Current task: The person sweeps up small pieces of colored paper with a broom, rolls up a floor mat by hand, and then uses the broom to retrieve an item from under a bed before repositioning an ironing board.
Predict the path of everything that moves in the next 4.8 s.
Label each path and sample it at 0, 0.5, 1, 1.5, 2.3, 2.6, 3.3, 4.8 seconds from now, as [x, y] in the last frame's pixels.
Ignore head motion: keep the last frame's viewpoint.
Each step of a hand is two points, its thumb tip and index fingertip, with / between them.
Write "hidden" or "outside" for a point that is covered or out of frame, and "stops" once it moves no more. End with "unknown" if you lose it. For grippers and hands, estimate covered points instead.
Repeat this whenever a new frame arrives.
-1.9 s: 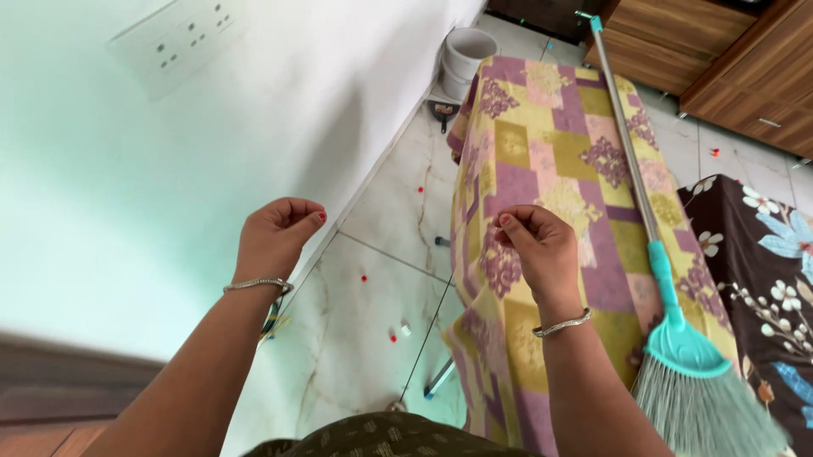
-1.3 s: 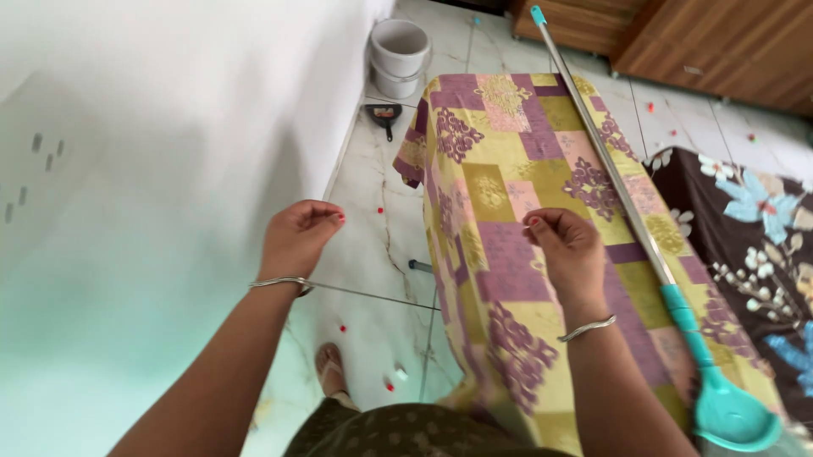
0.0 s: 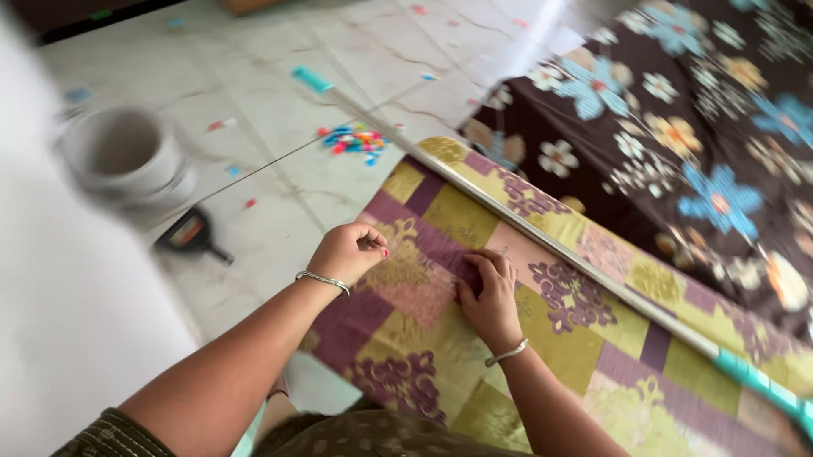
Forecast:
teal broom with metal handle: [610, 284] [610, 284] [610, 284] [610, 284] [572, 291] [571, 301] [544, 310] [624, 260]
ironing board with patchwork cover: [572, 355] [572, 355] [572, 355] [544, 371] [549, 375] [547, 372] [568, 411] [603, 303]
left hand: [385, 253]/[383, 248] [395, 227]/[397, 224] [406, 214]/[412, 207] [390, 189]/[403, 188] [425, 167]/[452, 154] [439, 178]/[464, 162] [457, 177]/[455, 185] [576, 102]/[579, 104]
right hand: [464, 283]/[471, 257] [457, 281]/[468, 262] [462, 281]/[474, 262] [389, 293]/[422, 302] [377, 285]/[409, 296] [375, 283]/[406, 296] [348, 298]/[334, 346] [453, 121]/[450, 136]

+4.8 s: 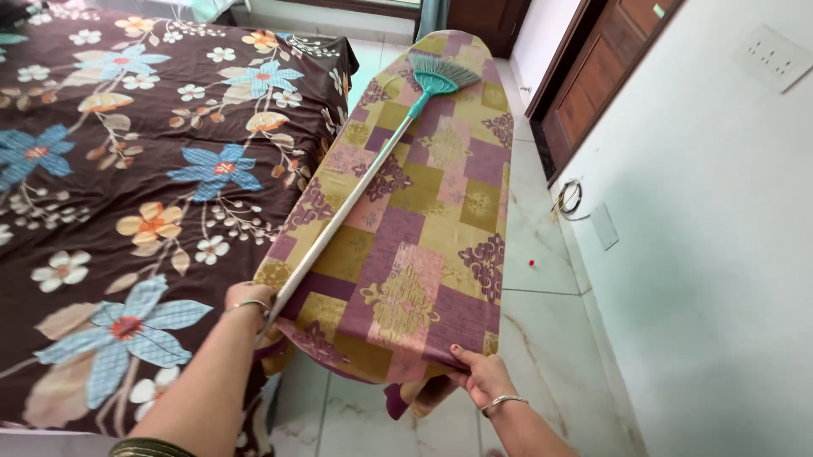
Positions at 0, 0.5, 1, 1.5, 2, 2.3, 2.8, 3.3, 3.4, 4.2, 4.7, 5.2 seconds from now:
teal broom with metal handle: [352, 201] [375, 227] [425, 239] [449, 237] [491, 239] [505, 252] [552, 249] [639, 251] [649, 246] [642, 217] [639, 178] [627, 163]
ironing board with patchwork cover: [413, 190] [401, 199] [358, 173] stops
left hand: [277, 289]/[270, 288] [341, 322]/[335, 326] [444, 342]/[443, 344] [465, 342]/[464, 334] [507, 331]/[498, 320] [518, 318]/[510, 309] [536, 259]/[535, 259] [589, 236]/[588, 238] [604, 227]/[603, 229] [582, 160]/[583, 164] [576, 107]/[576, 113] [574, 94]/[574, 100]
right hand: [456, 344]/[454, 343] [472, 354]/[485, 360] [449, 344]/[451, 308] [479, 341]/[490, 313] [572, 349]/[575, 333] [590, 353]/[592, 356] [624, 328]/[631, 341] [700, 316]/[691, 328] [711, 308]/[707, 322] [682, 221]/[682, 227] [662, 166]/[657, 166] [644, 146]/[637, 146]

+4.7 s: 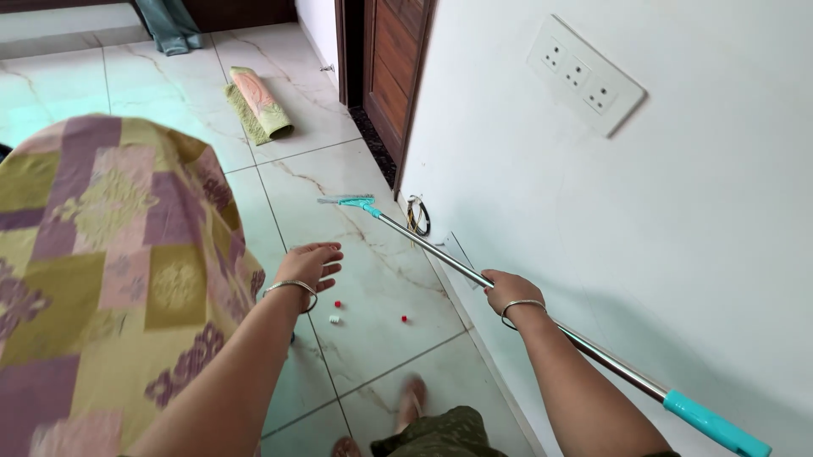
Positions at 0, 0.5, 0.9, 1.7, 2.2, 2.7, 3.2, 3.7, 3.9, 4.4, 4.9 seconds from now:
teal broom with metal handle: [470, 273] [454, 210] [444, 200] [468, 191] [381, 217] [457, 258] [507, 288] [481, 238] [462, 243] [482, 219] [459, 228]
left hand: [332, 249]/[339, 248] [336, 189]/[342, 191] [345, 174]/[351, 176] [323, 179]/[329, 181] [294, 210]/[301, 211] [317, 231]/[324, 231] [354, 253]/[361, 252] [453, 199]/[447, 189] [541, 187]/[517, 143] [557, 163]/[564, 156] [521, 165]/[526, 135]
right hand: [490, 287]/[483, 276] [463, 214]/[456, 208] [453, 197]/[442, 196] [471, 190]/[463, 190] [381, 214]/[367, 217] [456, 253]/[437, 254] [503, 291]/[503, 289] [474, 244]/[475, 245] [454, 254]/[456, 253] [457, 267]/[439, 262] [447, 240]/[447, 230]

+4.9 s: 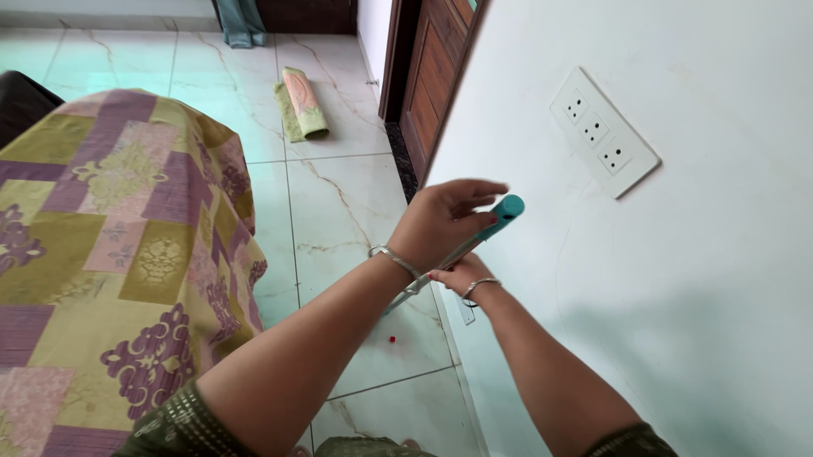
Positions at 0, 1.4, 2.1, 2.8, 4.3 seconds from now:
teal broom with metal handle: [445, 264] [514, 345] [520, 393] [456, 346] outside
left hand: [494, 217]/[505, 188] [382, 325]/[389, 324] [311, 375]/[323, 374] [303, 378]/[312, 374] outside
right hand: [429, 273]/[433, 263] [496, 342]/[498, 335] [497, 386]/[497, 379] [431, 355]/[430, 347] outside

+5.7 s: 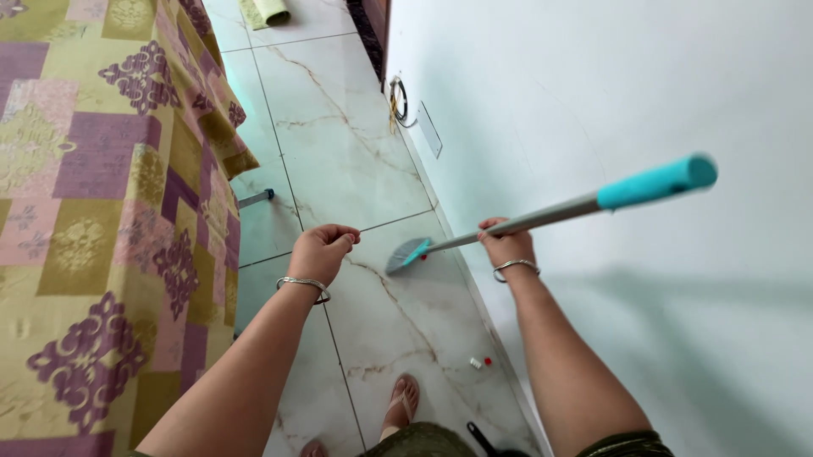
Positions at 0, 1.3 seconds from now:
teal broom with metal handle: [508, 227] [513, 310]
small red piece: [423, 256] [462, 368]
left hand: [348, 237]/[357, 238] [356, 314]/[365, 313]
right hand: [479, 234]/[480, 229] [480, 321]/[479, 313]

